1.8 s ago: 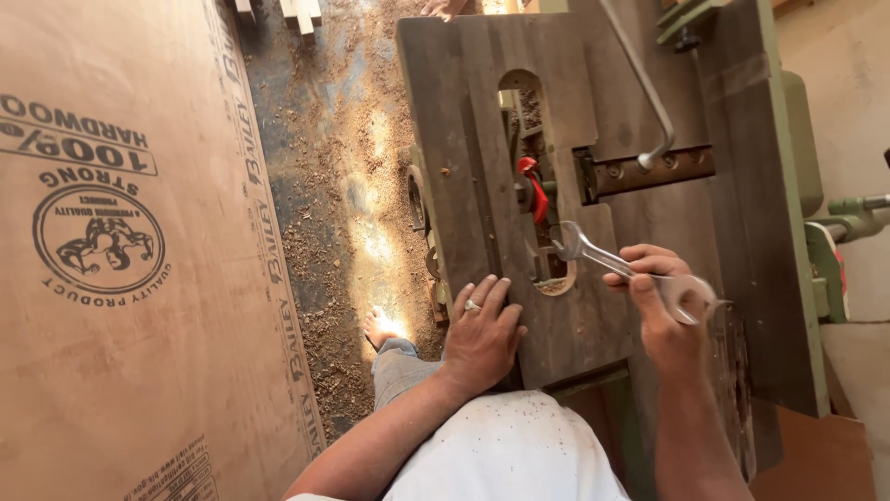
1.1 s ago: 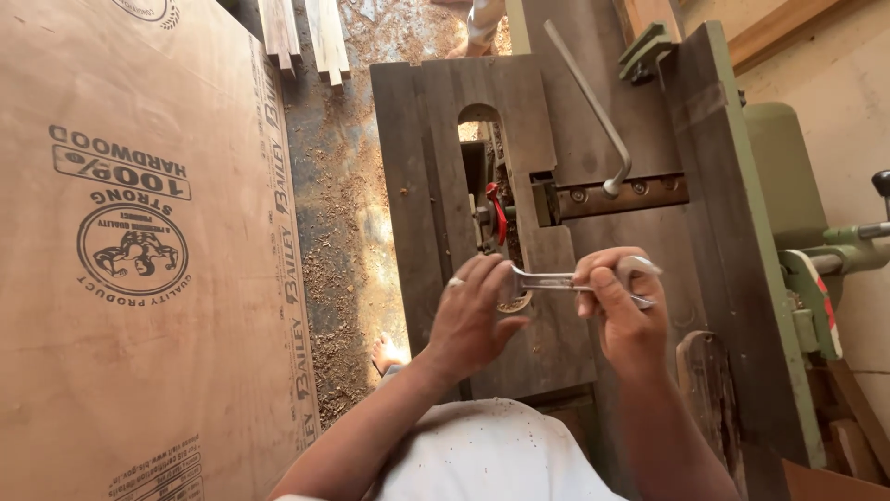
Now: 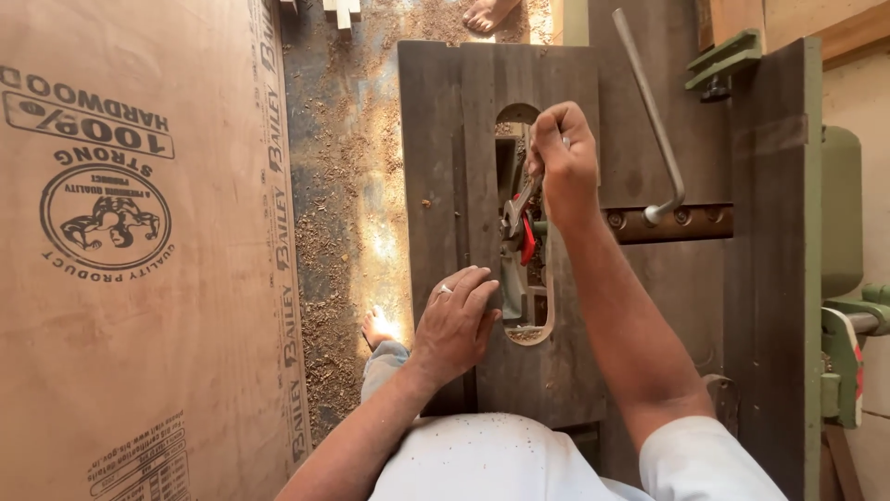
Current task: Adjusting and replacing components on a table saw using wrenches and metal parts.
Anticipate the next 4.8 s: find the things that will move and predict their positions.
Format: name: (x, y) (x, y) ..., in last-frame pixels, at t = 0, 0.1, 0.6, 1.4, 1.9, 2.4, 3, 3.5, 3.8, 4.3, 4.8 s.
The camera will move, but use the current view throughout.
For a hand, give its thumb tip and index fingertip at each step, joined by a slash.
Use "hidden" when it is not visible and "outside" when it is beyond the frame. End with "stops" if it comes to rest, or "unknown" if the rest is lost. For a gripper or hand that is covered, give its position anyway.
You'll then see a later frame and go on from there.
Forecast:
silver double open-ended wrench: (533, 185) (536, 192) (542, 237) (537, 282) (535, 306) (543, 321) (534, 305) (676, 371) (680, 377) (707, 389) (707, 389)
steel hex nut: (509, 227) (509, 227) (514, 231) (510, 229) (508, 228) (511, 234) (507, 224) (512, 207) hidden hidden hidden
left hand: (495, 313)/(492, 279) (494, 313)/(492, 282) (495, 305)/(493, 280) (573, 278)/(571, 274) (522, 316)/(527, 303) (503, 320)/(506, 314) (503, 306)/(505, 296) (520, 253)/(518, 228) (511, 250)/(512, 216) (504, 234)/(498, 225) (505, 220)/(501, 212)
right hand: (547, 118)/(543, 136) (546, 148)/(544, 164) (558, 207)/(547, 218) (536, 269)/(525, 262) (513, 316)/(510, 327) (530, 341)/(531, 318) (529, 329)/(531, 312) (663, 404)/(669, 382) (667, 407)/(678, 401) (482, 258)/(475, 255) (483, 216)/(488, 192)

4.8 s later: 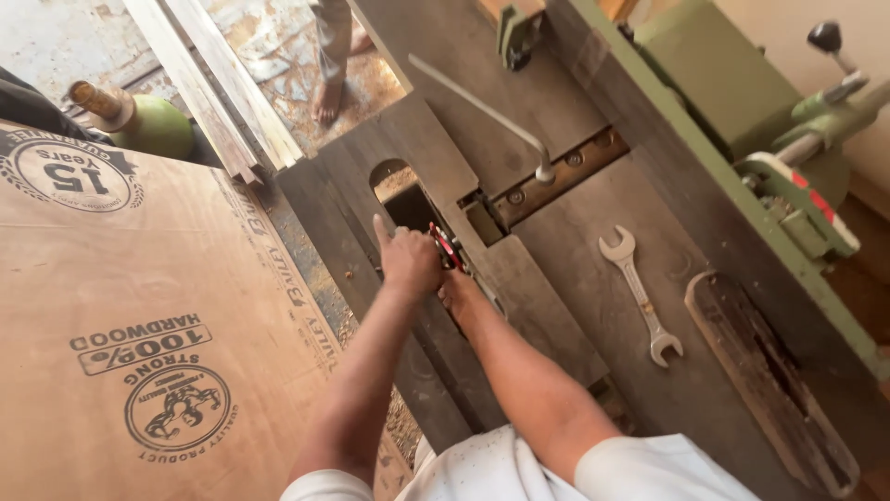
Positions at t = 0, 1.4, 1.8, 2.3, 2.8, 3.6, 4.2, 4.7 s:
steel hex nut: hidden hidden hidden hidden hidden (502, 313) (555, 297) (604, 282)
left hand: (430, 265)/(426, 260) (434, 269)/(427, 261) (438, 270)/(429, 258) (437, 275)/(428, 261) (444, 281)/(431, 266) (454, 279)/(433, 260) (440, 272)/(438, 256) (453, 273)/(436, 257)
right hand: (427, 269)/(424, 248) (442, 263)/(440, 261) (440, 267)/(440, 264) (436, 270)/(437, 263) (437, 273)/(437, 265) (501, 318)/(502, 301) (576, 275)/(582, 261) (493, 290)/(494, 278)

